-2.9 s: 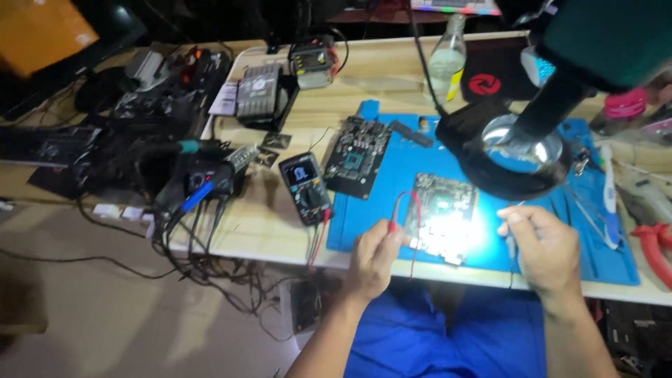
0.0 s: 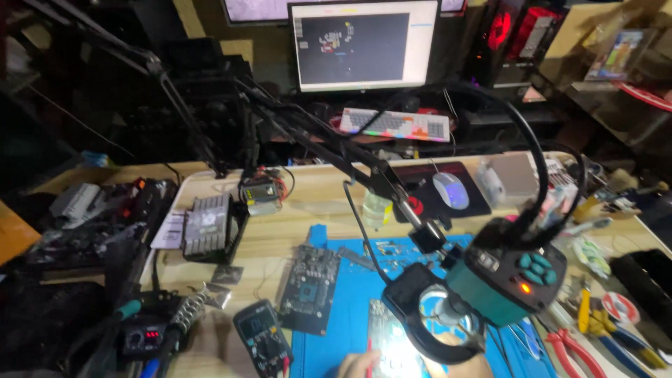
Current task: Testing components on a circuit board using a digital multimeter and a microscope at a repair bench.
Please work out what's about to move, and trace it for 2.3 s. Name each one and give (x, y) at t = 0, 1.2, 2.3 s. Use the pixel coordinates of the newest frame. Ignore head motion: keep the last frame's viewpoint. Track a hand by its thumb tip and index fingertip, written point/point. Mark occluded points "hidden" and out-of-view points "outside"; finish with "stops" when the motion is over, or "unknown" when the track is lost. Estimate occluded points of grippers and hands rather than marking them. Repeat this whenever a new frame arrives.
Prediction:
circuit board under test: (397, 341) (409, 358) (416, 353)
red multimeter probe: (370, 365) (369, 365) (345, 347)
left hand: outside/(380, 350) (384, 375)/(375, 353) (356, 359)/(338, 327)
right hand: (420, 354)/(429, 340) (407, 373)/(412, 361) outside

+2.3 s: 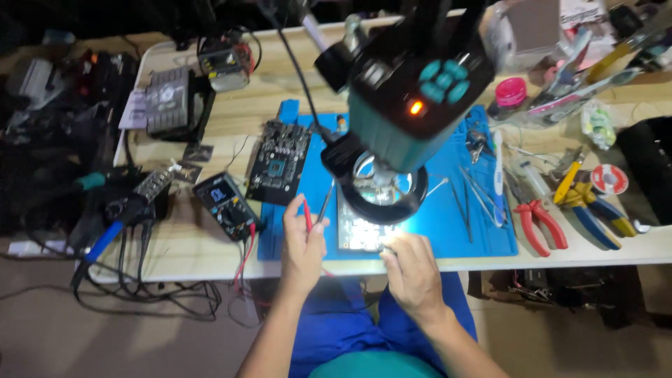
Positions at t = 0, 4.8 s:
circuit board under test: (368, 218) (368, 232)
right hand: (387, 250)/(385, 249) (403, 204)/(416, 161)

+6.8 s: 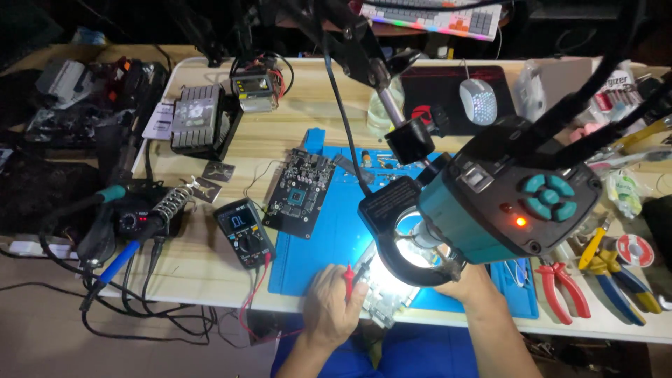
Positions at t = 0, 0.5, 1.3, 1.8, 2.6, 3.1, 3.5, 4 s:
circuit board under test: (386, 286) (386, 281) (400, 283) (383, 276) (386, 266) stops
red multimeter probe: (349, 280) (342, 273) (373, 277) (330, 267) (341, 256) (340, 261) (341, 265) (350, 271)
black multimeter probe: hidden hidden hidden (448, 267) (461, 276) (453, 281) (453, 282) (445, 276)
left hand: (363, 283)/(352, 287) (353, 279)/(352, 284) (380, 281)/(380, 271) (328, 288)/(326, 280) (348, 263)/(352, 248) (345, 263)/(354, 251) (354, 267)/(351, 256) (360, 274)/(358, 267)
right hand: (422, 266)/(426, 239) (415, 258)/(423, 230) (408, 257)/(416, 262) (441, 243)/(436, 237) (436, 248)/(436, 259) (430, 268)/(431, 264) (424, 272)/(425, 271) (424, 265)/(432, 273)

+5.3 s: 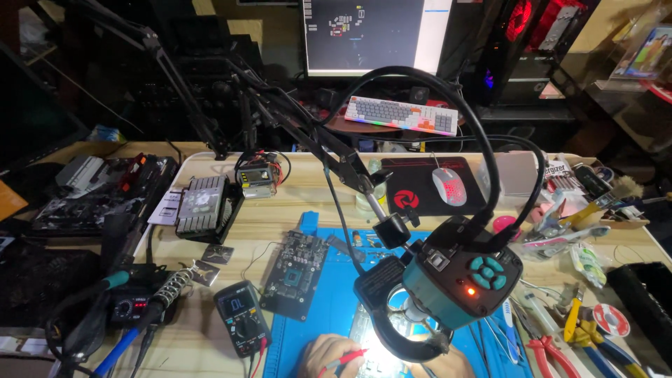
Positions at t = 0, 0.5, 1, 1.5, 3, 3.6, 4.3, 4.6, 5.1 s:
black multimeter probe: hidden hidden (403, 374) (407, 375) (417, 368) (416, 370) (418, 365) (428, 360) (419, 369)
left hand: (362, 358)/(359, 351) (361, 357)/(358, 350) (361, 357)/(358, 349) (359, 356)/(359, 350) (367, 362)/(367, 349) (369, 361)/(370, 347) (366, 350)/(369, 342) stops
right hand: (411, 361)/(405, 354) outside/(401, 376) outside (395, 376)/(392, 361) (414, 373)/(404, 356) (401, 367)/(403, 359) (403, 367)/(401, 345) (421, 363)/(418, 334) (403, 365)/(393, 350)

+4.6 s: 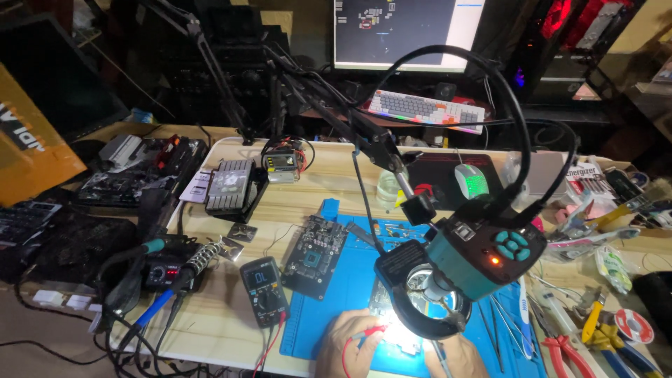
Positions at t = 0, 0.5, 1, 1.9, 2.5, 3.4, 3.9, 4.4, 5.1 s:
circuit board under test: (397, 317) (397, 317) (397, 317) (397, 317) (404, 328) (480, 342) outside outside hidden
red multimeter probe: (372, 332) (369, 332) (371, 334) (382, 337) (342, 316) (339, 337) (373, 352) (319, 334) (326, 358)
black multimeter probe: (439, 351) (430, 356) (431, 361) (417, 369) (362, 339) (356, 339) (383, 354) (322, 355) outside
left hand: (378, 332)/(381, 325) (378, 334)/(381, 326) (379, 335)/(381, 327) (387, 346)/(390, 335) (345, 333)/(356, 315) (353, 328)/(356, 316) (385, 341)/(388, 330) (323, 341)/(334, 326) (326, 354)/(339, 350)
right hand: (432, 352)/(431, 325) (415, 350)/(405, 336) (412, 348)/(406, 341) (400, 365)/(399, 353) (393, 365)/(394, 341) (514, 376)/(511, 371) outside outside outside

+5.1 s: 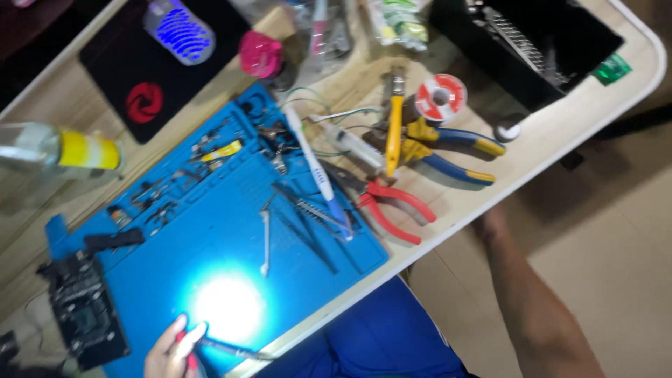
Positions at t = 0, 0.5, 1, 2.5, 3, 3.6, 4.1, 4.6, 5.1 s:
red multimeter probe: (188, 352) (182, 337) hidden (185, 235) (185, 232) (182, 232) (197, 227) (192, 230) (192, 230)
black multimeter probe: (231, 349) (221, 341) (172, 355) (130, 368) stops
white LED computer mouse: (180, 30) (180, 30) (180, 30) (146, 14) (147, 11) (149, 6) (146, 3) (141, 8) (140, 8)
left hand: (185, 349)/(201, 329) (192, 322)/(185, 308) (177, 311)/(175, 295) (182, 238)/(196, 239) (180, 232)/(195, 229) (180, 235)/(192, 238) (190, 232)/(209, 213) (185, 235)/(205, 218) (185, 236)/(205, 216)
right hand: (471, 204)/(472, 211) (440, 299)/(436, 296) (406, 275)/(403, 269) (147, 29)/outside (148, 25)/outside (152, 21)/outside (148, 17)/outside (144, 23)/outside (145, 23)/outside

